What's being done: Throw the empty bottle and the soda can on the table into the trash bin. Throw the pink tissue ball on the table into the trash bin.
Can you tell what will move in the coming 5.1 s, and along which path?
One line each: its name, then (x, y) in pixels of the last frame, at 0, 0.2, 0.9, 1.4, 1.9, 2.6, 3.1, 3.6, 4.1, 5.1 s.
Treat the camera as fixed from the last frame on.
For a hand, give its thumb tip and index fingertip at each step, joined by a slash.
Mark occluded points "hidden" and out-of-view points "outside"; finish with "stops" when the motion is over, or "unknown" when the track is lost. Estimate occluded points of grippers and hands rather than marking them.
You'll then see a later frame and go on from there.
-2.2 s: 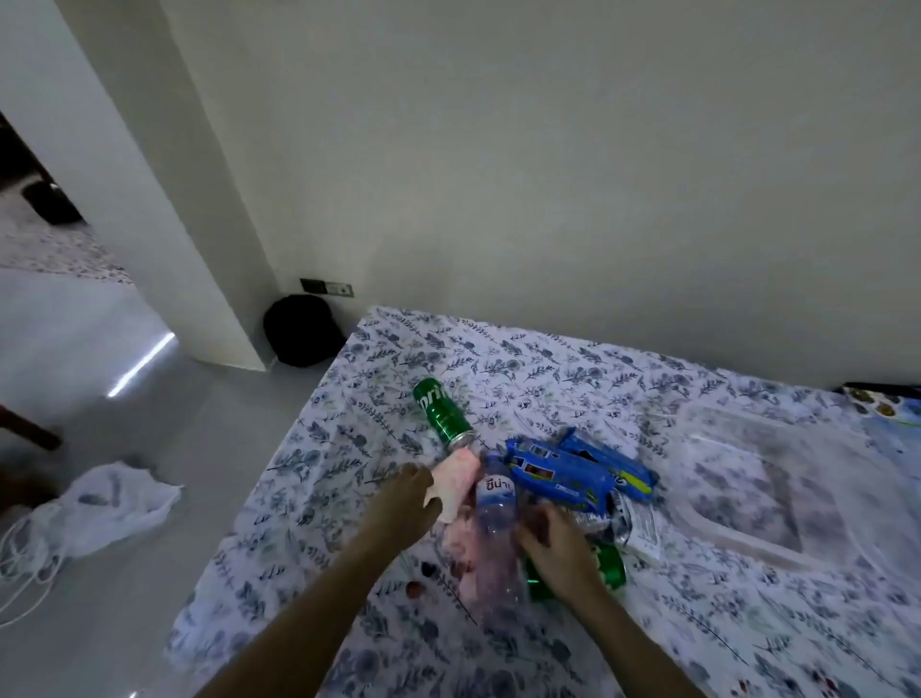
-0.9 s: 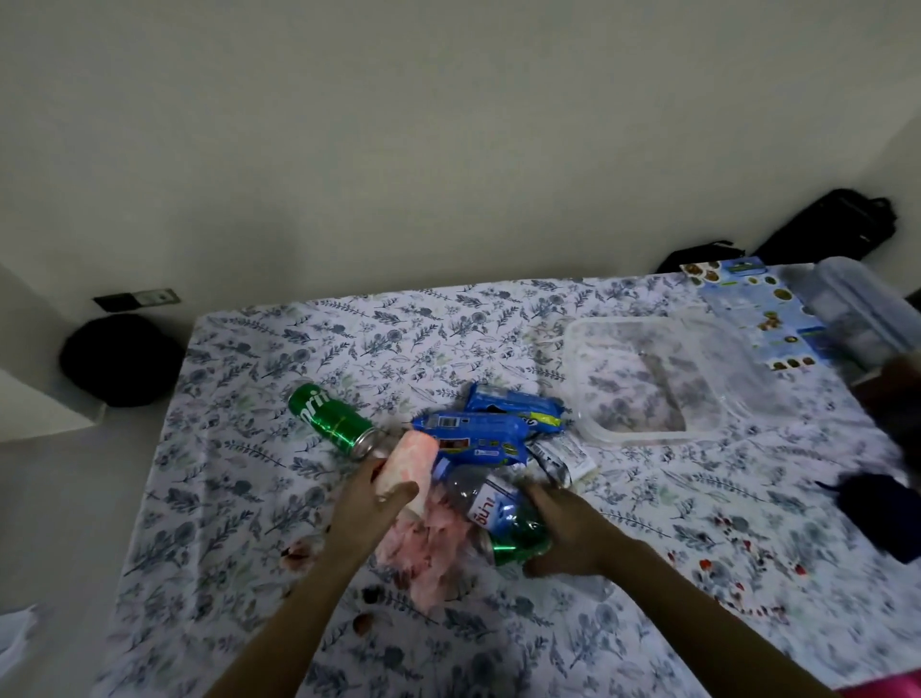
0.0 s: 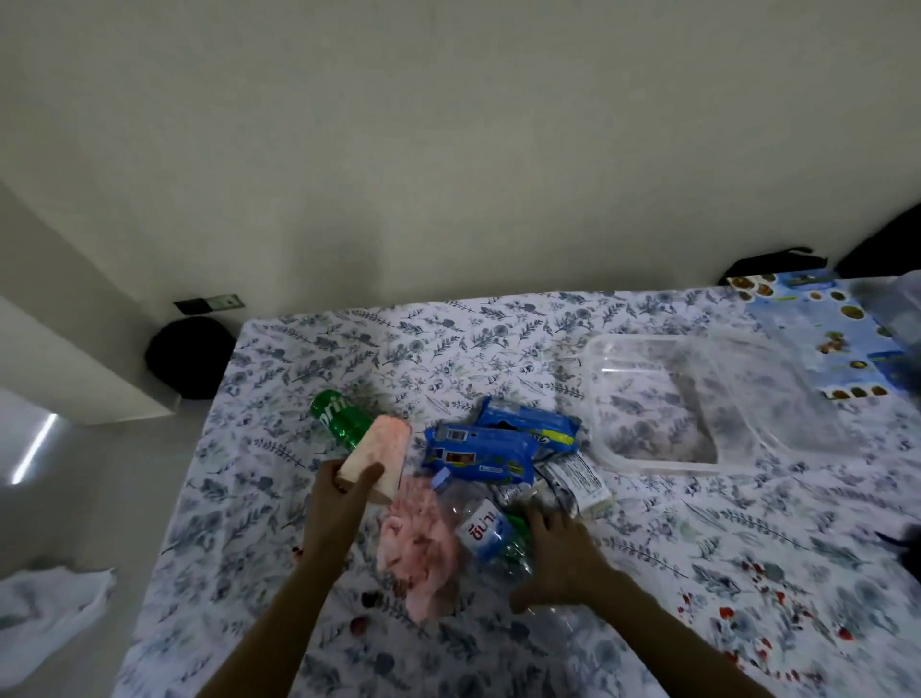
clear plastic water bottle: (504, 550) (476, 495) (428, 431) (430, 437) (337, 461) (1, 611) (75, 671) (194, 661) outside hidden
green Sprite can: (345, 422) (345, 422) (372, 416) (387, 454) (279, 491) outside outside hidden hidden hidden
green Sprite can: (521, 533) (471, 506) (410, 417) (412, 420) (312, 455) outside (59, 679) (201, 678) outside hidden
pink paper cup: (376, 458) (296, 431) (312, 429) (321, 462) (252, 553) outside outside (213, 693) (213, 693) hidden
left hand: (376, 462)/(354, 465) (311, 441)/(280, 453) (393, 405)/(333, 375) (403, 465)/(365, 418) (285, 490)/(270, 484) outside (79, 695)/(107, 683) (197, 677)/(205, 676) (38, 673)/(48, 664) (353, 649)/(367, 648)
right hand: (503, 607)/(516, 499) (455, 563)/(477, 491) (393, 458)/(458, 410) (391, 467)/(452, 426) (303, 510)/(338, 464) outside/(53, 594) (35, 693)/(75, 685) (168, 649)/(231, 624) (57, 646)/(100, 612) (447, 663)/(465, 629)

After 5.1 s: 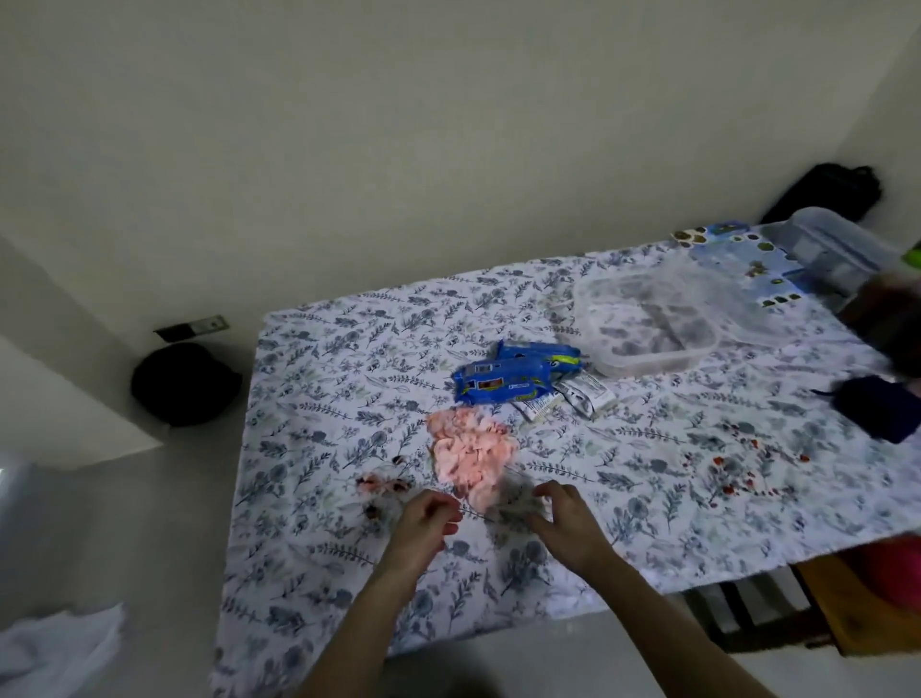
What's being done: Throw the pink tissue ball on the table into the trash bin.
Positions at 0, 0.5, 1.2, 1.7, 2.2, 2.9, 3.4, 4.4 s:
crumpled pink tissue: (471, 452) (471, 452) (467, 452) (468, 452) (483, 429) (469, 440) (445, 446) (449, 443)
left hand: (449, 507)/(459, 507) (438, 439)/(445, 441) (407, 421)/(414, 425) (408, 460)/(417, 460) (419, 431)/(424, 429) (407, 442)/(407, 438) (388, 470)/(382, 460) (417, 444)/(420, 424)
right hand: (523, 510)/(529, 491) (526, 483)/(536, 467) (481, 447)/(489, 418) (483, 446)/(466, 418) (483, 439)/(482, 400) (469, 447)/(460, 415) (452, 455)/(445, 421) (461, 449)/(459, 417)

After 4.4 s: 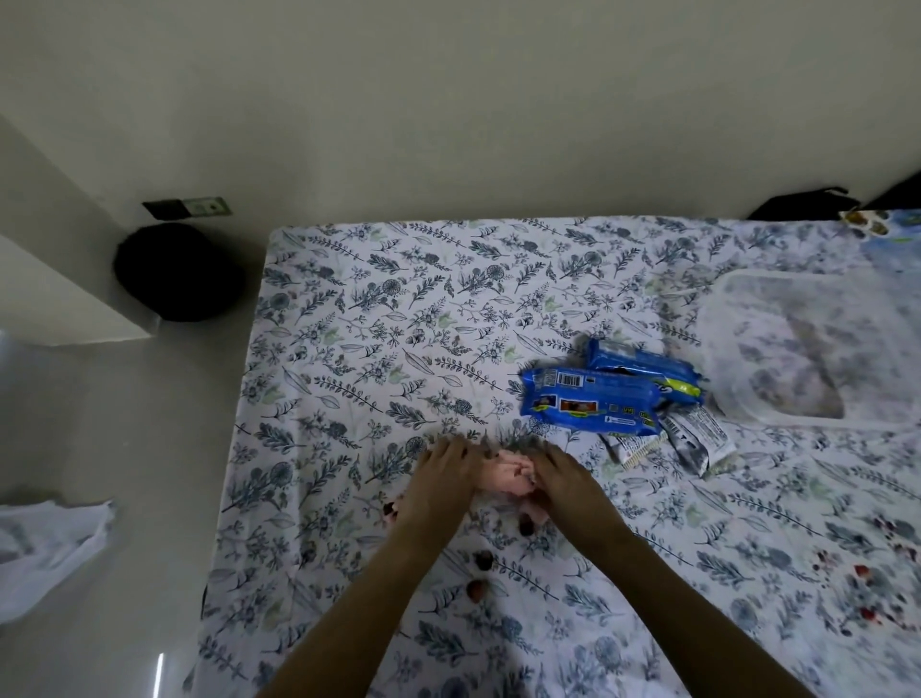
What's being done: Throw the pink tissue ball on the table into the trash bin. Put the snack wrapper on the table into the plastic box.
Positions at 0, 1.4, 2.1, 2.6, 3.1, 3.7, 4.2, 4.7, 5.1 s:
crumpled pink tissue: (508, 476) (368, 481) (8, 675) (206, 610) outside hidden hidden hidden hidden
white and silver snack wrapper: (698, 439) (698, 439) (698, 439) (698, 439) (698, 439) (698, 439) (698, 439) (698, 439) (682, 426)
left hand: (467, 473)/(473, 443) (325, 494)/(325, 506) (5, 682)/(8, 690) (201, 631)/(208, 624) (78, 630)/(94, 624) (435, 627)/(437, 633) (557, 563)/(555, 571) (589, 460)/(594, 467) (606, 440)/(597, 378)
right hand: (524, 490)/(525, 441) (388, 483)/(394, 452) (70, 638)/(102, 618) (218, 606)/(229, 588) (115, 608)/(137, 594) (530, 676)/(543, 653) (670, 602)/(669, 583) (726, 529)/(725, 508) (693, 460)/(701, 414)

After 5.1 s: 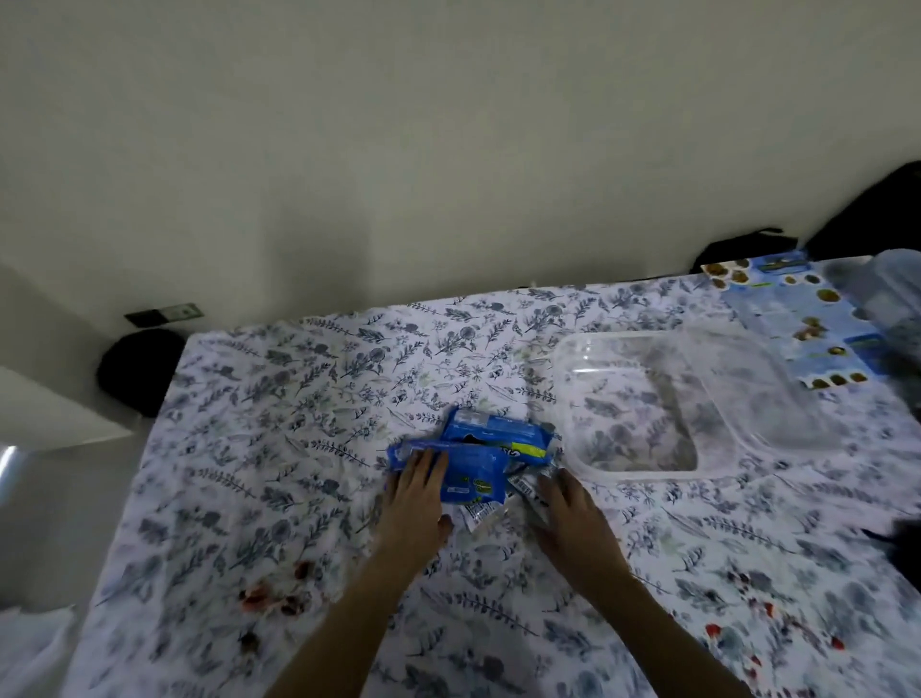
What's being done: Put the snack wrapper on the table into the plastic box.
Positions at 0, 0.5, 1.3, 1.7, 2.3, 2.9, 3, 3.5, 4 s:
wide blue snack wrapper: (450, 471) (470, 480) (623, 398) (624, 416) stops
blue Oreo wrapper: (498, 433) (498, 433) (498, 433) (498, 433) (478, 437) (688, 401) (691, 399) (689, 382) (732, 384)
white and silver snack wrapper: (534, 488) (535, 498) (658, 423) (652, 437) (644, 458) stops
small white and red snack wrapper: (482, 514) (482, 514) (482, 514) (456, 503) (447, 508) (601, 390) (622, 402) (614, 395) (593, 380)
left hand: (448, 508)/(439, 448) (471, 505)/(447, 467) (637, 399)/(611, 392) (534, 445)/(533, 443) (442, 513)/(437, 479) (613, 390)/(603, 370) (623, 400)/(609, 379) (630, 421)/(603, 394) (604, 416)/(564, 384)
right hand: (532, 522)/(541, 475) (547, 517)/(538, 477) (662, 431)/(675, 406) (606, 423)/(593, 401) (500, 461)/(500, 419) (676, 429)/(693, 413) (670, 433)/(688, 412) (644, 426)/(677, 395) (720, 441)/(748, 404)

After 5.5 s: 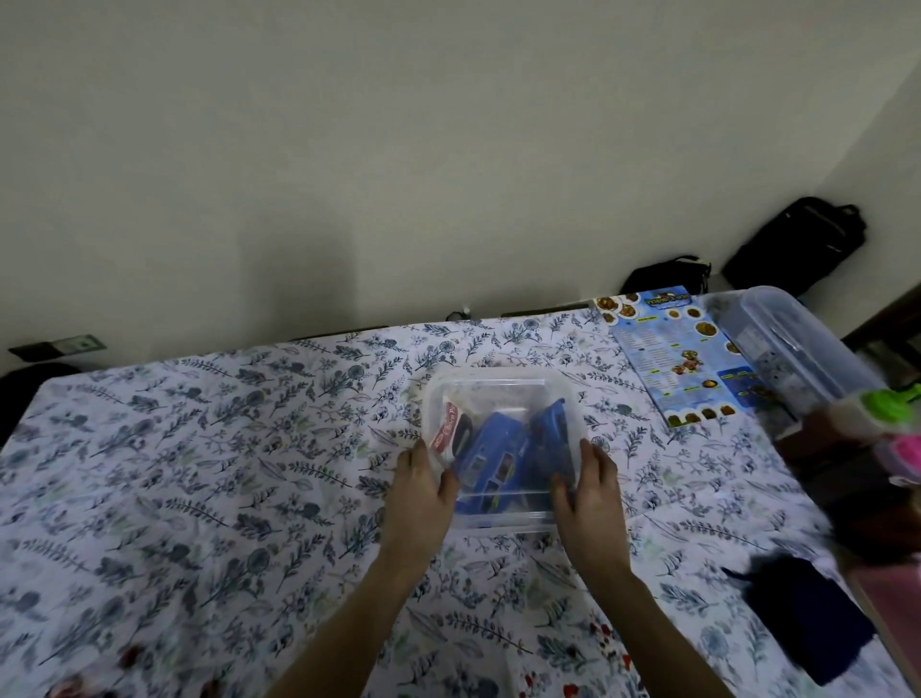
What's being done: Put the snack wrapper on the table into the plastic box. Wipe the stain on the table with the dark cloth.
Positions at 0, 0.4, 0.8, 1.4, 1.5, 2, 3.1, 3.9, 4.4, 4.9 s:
clear plastic box: (504, 453) (497, 458) (500, 462) (501, 455) (505, 449) (515, 436) (512, 408) stops
clear plastic lid: (504, 443) (497, 448) (500, 453) (501, 446) (505, 440) (515, 428) (513, 392) stops
dark cloth: (806, 615) (806, 615) (806, 615) (806, 615) (806, 615) (806, 615) (783, 602) (228, 657) (246, 692) (102, 676)
left hand: (449, 464)/(420, 429) (437, 479)/(412, 435) (443, 485)/(416, 439) (449, 477)/(418, 427) (459, 477)/(426, 424) (490, 471)/(451, 422) (588, 580)/(589, 551) outside outside outside
right hand: (558, 479)/(582, 445) (541, 491)/(572, 451) (552, 497)/(581, 456) (552, 486)/(579, 448) (550, 467)/(580, 428) (551, 444)/(585, 403) (758, 617)/(808, 578) outside/(257, 611) outside/(270, 643) outside/(139, 622)

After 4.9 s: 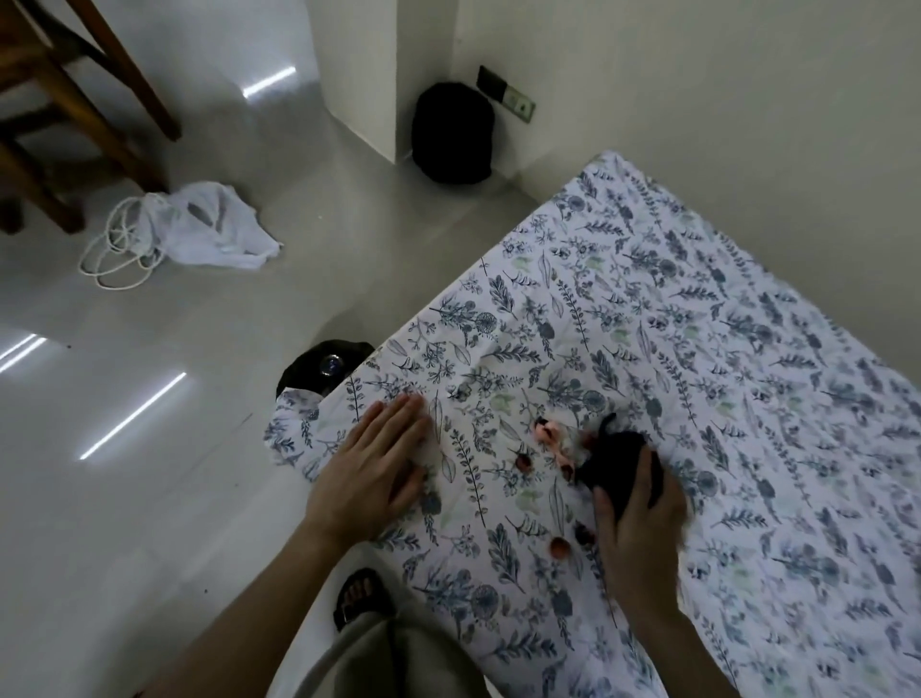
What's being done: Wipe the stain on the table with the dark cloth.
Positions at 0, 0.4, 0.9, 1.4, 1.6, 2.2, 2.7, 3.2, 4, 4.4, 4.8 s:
dark cloth: (622, 469) (517, 411) (460, 380) (671, 582) (618, 574) (355, 368) (459, 453) (484, 369) (638, 560) (689, 672) outside
reddish-brown food scraps: (550, 440) (484, 412) (421, 393) (420, 392) (420, 392) (361, 362) hidden hidden hidden hidden hidden
left hand: (424, 464)/(422, 410) (403, 455)/(384, 404) (363, 470)/(371, 420) (367, 456)/(376, 414) (367, 453)/(375, 415) (341, 476)/(346, 438) (339, 465)/(346, 429) (338, 457)/(351, 419) (374, 474)/(385, 449) (584, 590)/(595, 563) outside
right hand: (597, 485)/(644, 450) (505, 435)/(538, 385) (474, 415)/(498, 359) (647, 603)/(693, 558) (598, 600)/(642, 551) (369, 402)/(403, 345) (475, 489)/(507, 438) (488, 394)/(534, 353) (614, 575)/(671, 553) (616, 650)/(667, 617) outside

